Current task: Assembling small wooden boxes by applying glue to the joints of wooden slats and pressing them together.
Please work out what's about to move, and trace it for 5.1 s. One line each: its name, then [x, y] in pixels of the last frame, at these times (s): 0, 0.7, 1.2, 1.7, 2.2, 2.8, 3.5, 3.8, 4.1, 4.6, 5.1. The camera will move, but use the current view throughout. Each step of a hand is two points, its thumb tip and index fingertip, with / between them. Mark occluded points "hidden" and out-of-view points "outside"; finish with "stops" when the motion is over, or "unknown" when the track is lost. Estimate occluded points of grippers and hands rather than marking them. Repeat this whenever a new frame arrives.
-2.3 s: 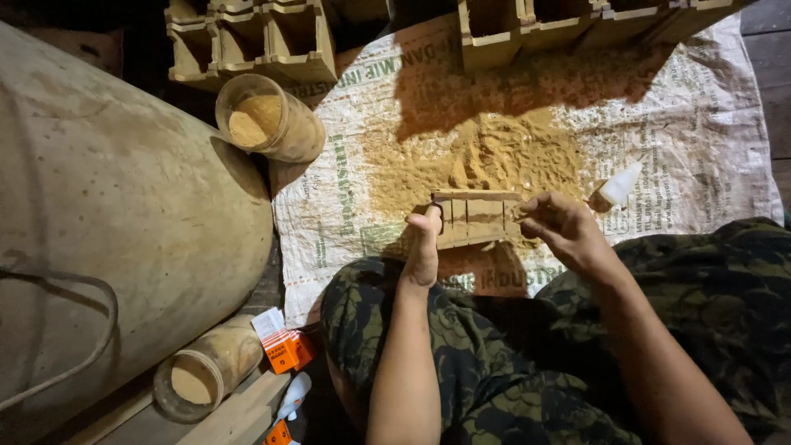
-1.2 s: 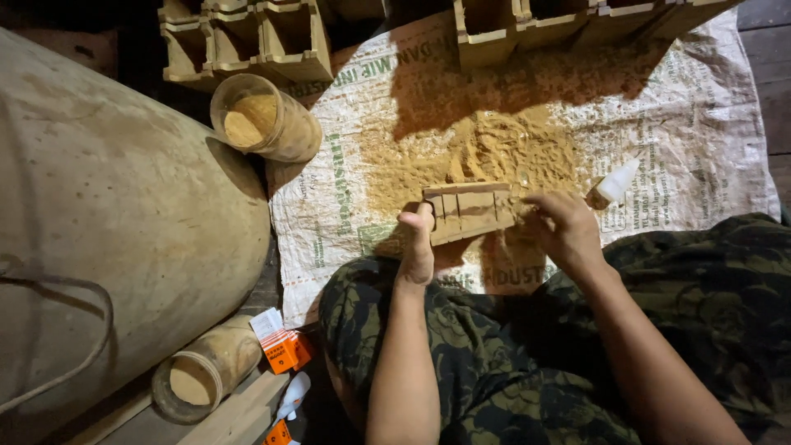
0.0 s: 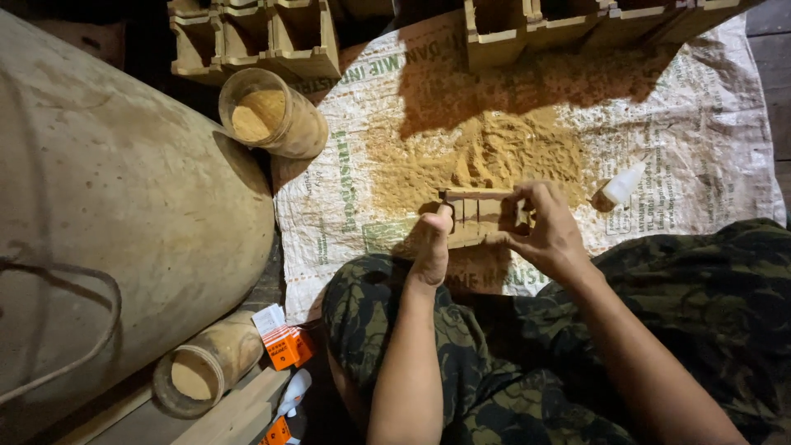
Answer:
left hand: [432, 221]/[449, 202] [434, 214]/[463, 206] [432, 222]/[456, 204] [437, 224]/[453, 206] [417, 220]/[450, 189] [437, 218]/[464, 227] [433, 220]/[456, 204] [413, 222]/[433, 198] [420, 216]/[442, 193] [431, 213]/[457, 234] [435, 216]/[457, 202]
right hand: [492, 239]/[518, 201] [489, 234]/[513, 194] [498, 222]/[515, 189] [522, 195]/[526, 189] [539, 219]/[537, 221] [473, 240]/[482, 233] [496, 212]/[505, 211] [524, 220]/[526, 211] [518, 234]/[527, 231] [471, 239]/[481, 239] [480, 223]/[494, 216]

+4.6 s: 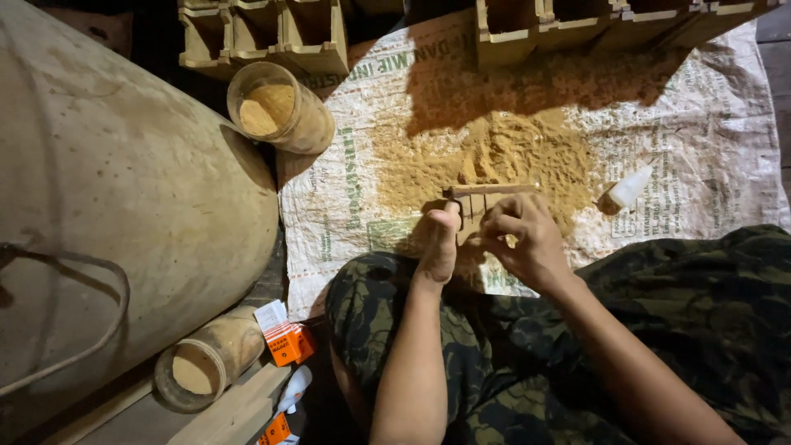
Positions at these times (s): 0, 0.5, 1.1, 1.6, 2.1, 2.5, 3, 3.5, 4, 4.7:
small white glue bottle: [630, 188] [630, 188] [630, 188] [630, 188] [630, 188] [630, 188] [630, 188] [640, 188] [514, 252] [484, 264]
left hand: [439, 211]/[464, 233] [442, 214]/[463, 201] [432, 219]/[474, 231] [424, 219]/[450, 197] [435, 214]/[455, 194] [436, 216]/[455, 198] [434, 206]/[479, 206] [415, 214]/[440, 184] [415, 217]/[443, 197] [415, 216]/[448, 196]
right hand: [478, 238]/[488, 239] [487, 223]/[502, 215] [485, 218]/[492, 218] [565, 196]/[568, 198] [515, 225]/[538, 197] [516, 209]/[546, 191] [595, 187]/[622, 181] [620, 191]/[632, 190] [512, 257]/[516, 241] [497, 262]/[496, 251]

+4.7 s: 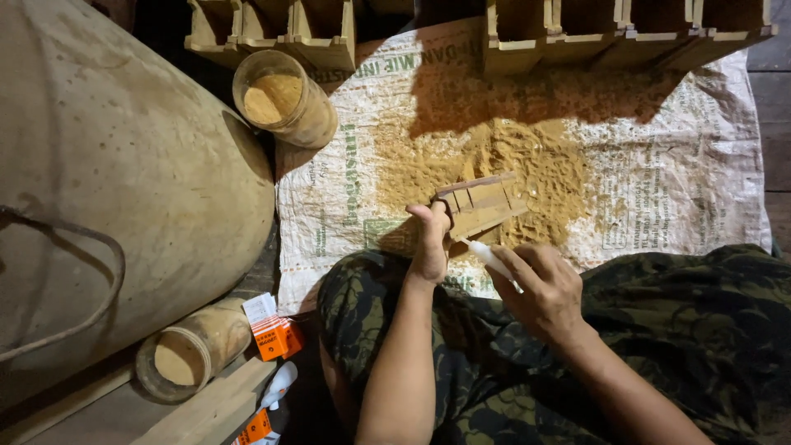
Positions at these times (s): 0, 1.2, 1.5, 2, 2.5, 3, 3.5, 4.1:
small white glue bottle: [493, 261] [488, 261] [487, 261] [490, 262] [498, 258] [511, 255] [520, 251] [535, 245]
left hand: [414, 217]/[446, 200] [412, 218]/[451, 208] [415, 219]/[449, 205] [414, 220]/[449, 206] [415, 218]/[448, 201] [411, 218]/[445, 202] [410, 211]/[452, 197] [405, 212]/[451, 216]
right hand: [496, 265]/[497, 254] [496, 269]/[489, 261] [493, 270]/[489, 262] [495, 270]/[489, 262] [501, 265]/[496, 258] [515, 260]/[508, 253] [523, 254]/[519, 249] [536, 247]/[533, 243]

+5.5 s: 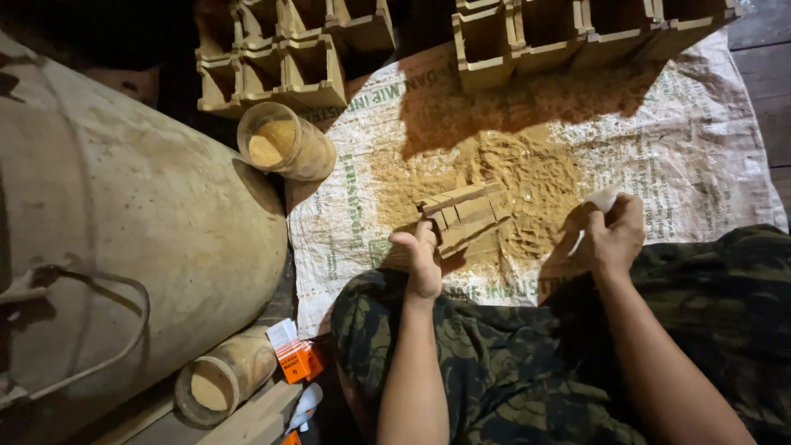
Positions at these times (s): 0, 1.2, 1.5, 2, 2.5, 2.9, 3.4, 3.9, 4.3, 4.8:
small grooved wooden box: [465, 218] [435, 221] [475, 231] [487, 238] [418, 218] [424, 213] [443, 211] [452, 210] [457, 213] [460, 215]
left hand: [387, 237]/[445, 229] [366, 245]/[388, 231] [427, 261]/[442, 249] [407, 267]/[440, 243] [404, 233]/[399, 221] [397, 226]/[397, 223] [419, 227]/[418, 219] [428, 232]/[422, 215] [437, 232]/[425, 216] [439, 228]/[429, 211]
right hand: [599, 214]/[613, 203] [565, 214]/[567, 198] [540, 210]/[501, 227] [527, 270]/[524, 212] [530, 236]/[537, 207] [488, 218]/[486, 193] [501, 214]/[503, 207] [494, 222]/[493, 203] [490, 228]/[494, 211] [498, 238]/[503, 216]

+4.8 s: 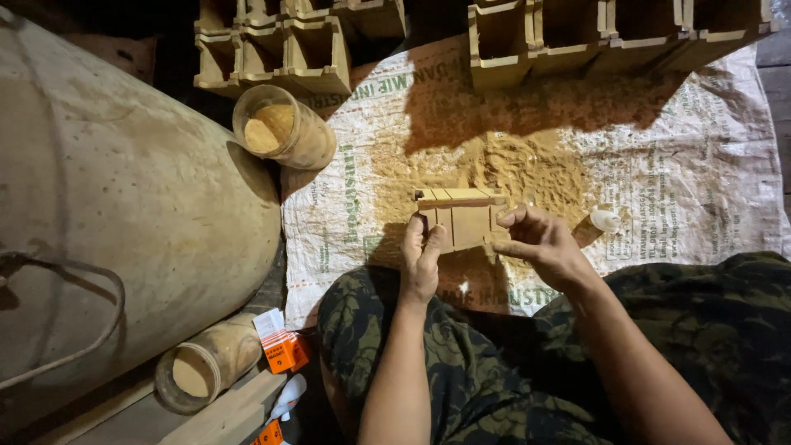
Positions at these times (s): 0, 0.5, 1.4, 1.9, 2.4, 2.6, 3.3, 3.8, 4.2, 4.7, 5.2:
left hand: [437, 231]/[428, 211] [440, 237]/[435, 217] [441, 237]/[434, 216] [437, 234]/[436, 218] [423, 231]/[422, 211] [427, 225]/[431, 207] [437, 217]/[431, 192] [435, 227]/[432, 204] stops
right hand: [498, 247]/[505, 224] [493, 245]/[503, 226] [493, 240]/[504, 223] [489, 242]/[510, 206] [512, 231]/[516, 229] [513, 226]/[516, 222] [483, 236]/[517, 208] [486, 235]/[519, 205] [493, 233]/[515, 207] [509, 237]/[520, 205] [480, 235]/[516, 207]

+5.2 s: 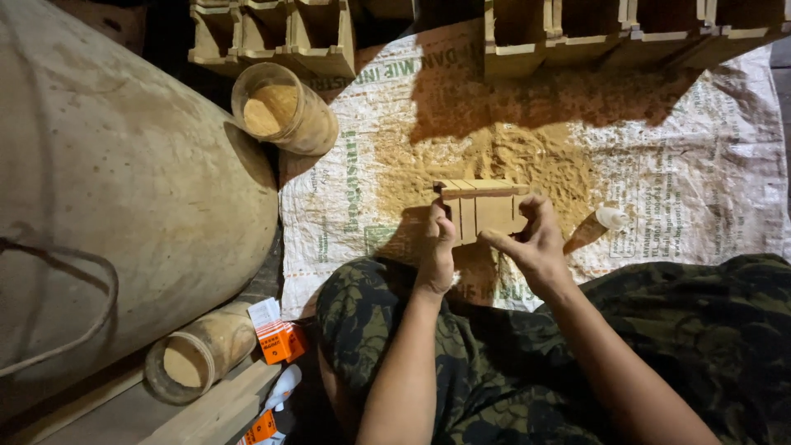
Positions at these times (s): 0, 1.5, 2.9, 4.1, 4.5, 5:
small grooved wooden box: [481, 211] [467, 202] [475, 205] [486, 208] [469, 201] [477, 206]
left hand: [440, 222]/[438, 198] [416, 207]/[427, 180] [433, 211]/[436, 184] [440, 217]/[465, 201] [401, 222]/[425, 191] [411, 221]/[436, 188]
right hand: [488, 230]/[525, 202] [513, 213]/[518, 219] [460, 258]/[463, 231] [478, 214]/[497, 182] [523, 229]/[523, 219] [533, 221]/[537, 219]

